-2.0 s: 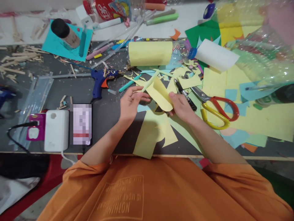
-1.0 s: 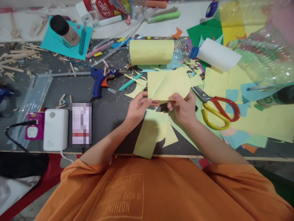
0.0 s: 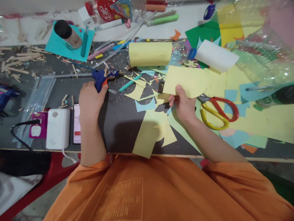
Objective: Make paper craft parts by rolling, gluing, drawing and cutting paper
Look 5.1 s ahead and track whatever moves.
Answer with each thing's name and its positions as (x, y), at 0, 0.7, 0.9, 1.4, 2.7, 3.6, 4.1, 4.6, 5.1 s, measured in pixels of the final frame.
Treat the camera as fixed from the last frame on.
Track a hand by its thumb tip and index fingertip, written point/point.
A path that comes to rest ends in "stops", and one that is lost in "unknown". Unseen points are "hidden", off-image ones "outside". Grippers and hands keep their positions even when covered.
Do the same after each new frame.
yellow paper piece with rounded end: (186, 82) (180, 82) (177, 83) (183, 81) (181, 83) (177, 85) (175, 87) (174, 88) (173, 88)
blue hot glue gun with orange trigger: (102, 77) (99, 66) (114, 76) (125, 84) (130, 89) (126, 86) (123, 84) (120, 82) (119, 81)
left hand: (107, 84)/(98, 87) (111, 75)/(106, 79) (127, 88)/(120, 91) (131, 91)/(127, 96) (133, 98)/(126, 101) (131, 94)/(122, 100) (129, 93)/(121, 99) (126, 91)/(118, 97) (126, 90)/(118, 98)
right hand: (176, 83)/(174, 94) (169, 86)/(169, 93) (167, 88)/(166, 96) (172, 85)/(170, 100) (170, 86)/(167, 101) (167, 90)/(166, 101) (165, 92)/(164, 104) (163, 94)/(164, 105) (162, 95)/(163, 105)

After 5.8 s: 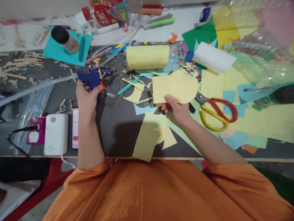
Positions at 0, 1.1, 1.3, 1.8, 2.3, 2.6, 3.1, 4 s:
thin light green rolled paper tube: (145, 100) (144, 89) (146, 87) (149, 89) (149, 90) (149, 90) (150, 91) (150, 92)
left hand: (104, 83)/(92, 82) (140, 94)/(141, 94) (147, 90)/(144, 92) (152, 94)/(148, 95) (152, 95)/(148, 97) (152, 94)/(147, 96) (153, 95)/(146, 96) (153, 95)/(147, 99)

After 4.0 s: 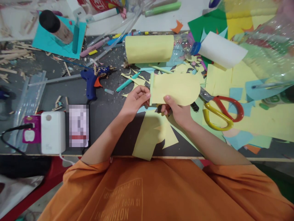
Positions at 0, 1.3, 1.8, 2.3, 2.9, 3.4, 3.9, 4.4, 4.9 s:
yellow paper piece with rounded end: (176, 90) (172, 93) (172, 92) (172, 92) (173, 92) (172, 93) (167, 96) (172, 93) (175, 90)
thin light green rolled paper tube: (152, 90) (148, 94) (149, 94) (150, 93) (149, 93) (148, 95) (144, 100) (149, 94) (152, 90)
left hand: (155, 93)/(148, 96) (153, 100)/(146, 82) (151, 99)/(147, 79) (153, 97)/(147, 78) (152, 96)/(147, 83) (147, 88)/(141, 90) (148, 91)/(141, 96) (156, 97)/(145, 100) (159, 102)/(148, 101)
right hand: (164, 94)/(164, 110) (160, 99)/(162, 111) (160, 98)/(162, 111) (160, 98)/(163, 111) (162, 98)/(162, 111) (161, 99)/(162, 112) (157, 103)/(161, 116) (160, 99)/(161, 112) (163, 96)/(162, 112)

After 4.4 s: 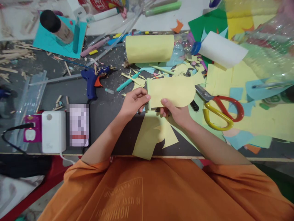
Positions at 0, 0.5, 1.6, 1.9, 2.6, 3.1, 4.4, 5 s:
yellow paper piece with rounded end: (172, 93) (175, 89) (155, 114) (155, 111) (155, 113) (156, 112) (154, 111) (150, 107)
thin light green rolled paper tube: (149, 94) (152, 89) (157, 100) (159, 98) (159, 99) (158, 97) (155, 96) (152, 93)
left hand: (156, 97)/(145, 100) (159, 102)/(148, 100) (157, 101)/(150, 102) (157, 99)/(150, 99) (156, 102)/(150, 88) (154, 101)/(148, 88) (152, 96)/(146, 97) (147, 93)/(136, 92)
right hand: (161, 99)/(161, 112) (163, 95)/(162, 112) (158, 102)/(161, 104) (159, 100)/(161, 102) (159, 101)/(162, 104) (163, 97)/(163, 99) (163, 98)/(165, 97) (167, 94)/(170, 95)

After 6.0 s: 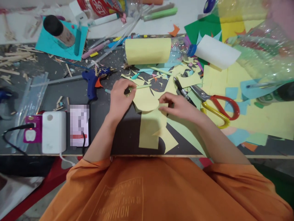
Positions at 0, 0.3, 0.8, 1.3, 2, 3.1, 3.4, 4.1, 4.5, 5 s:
yellow paper piece with rounded end: (146, 98) (144, 94) (140, 100) stops
yellow paper piece with rounded end: (150, 126) (167, 97) (179, 83) (155, 116) (140, 107) (154, 91) (162, 95) (173, 90) (168, 92) (168, 92)
pale green paper strip with rounded end: hidden (158, 122) (158, 122) (158, 122) (165, 139) (157, 129) (155, 121) stops
left hand: (134, 91)/(136, 91) (133, 92)/(133, 92) (149, 94)/(144, 100) (158, 106)/(155, 107) (138, 97)/(135, 98) (143, 87)/(141, 88) (152, 96)/(149, 93) (142, 89)/(126, 74) (119, 79)/(111, 75) (95, 89)/(91, 92)
right hand: (159, 108)/(161, 107) (176, 83)/(183, 86) (195, 74)/(197, 82) (155, 105)/(159, 108) (160, 125)/(155, 117) (147, 112)/(149, 92) (159, 106)/(152, 92) (166, 94)/(161, 105) (161, 94)/(155, 99) (159, 95)/(153, 101)

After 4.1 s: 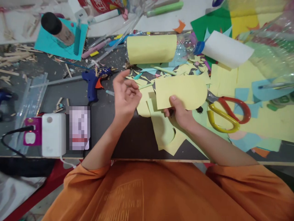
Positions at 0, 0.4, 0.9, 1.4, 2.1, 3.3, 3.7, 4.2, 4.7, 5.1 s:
blue hot glue gun with orange trigger: (94, 79) (94, 79) (95, 76) (90, 61) (121, 88) (127, 93) (126, 92) (125, 91) (123, 90) (120, 88)
yellow paper piece with rounded end: (181, 92) (175, 94) (174, 95) (175, 92) (185, 84) (186, 83) (186, 84) (184, 86) (182, 88) (181, 89)
left hand: (145, 91)/(129, 74) (121, 80)/(112, 75) (96, 89)/(91, 92) (103, 76)/(96, 80) (129, 96)/(127, 100) (131, 101)/(125, 108) (132, 100)/(124, 106) (131, 100)/(123, 107) (129, 98)/(121, 106) (127, 96)/(121, 103)
right hand: (171, 95)/(165, 106) (166, 96)/(158, 101) (164, 97)/(157, 102) (166, 94)/(159, 95) (169, 90)/(170, 104) (169, 88)/(170, 105) (168, 89)/(171, 104) (167, 91)/(169, 106) (166, 94)/(168, 109) (165, 95)/(167, 110)

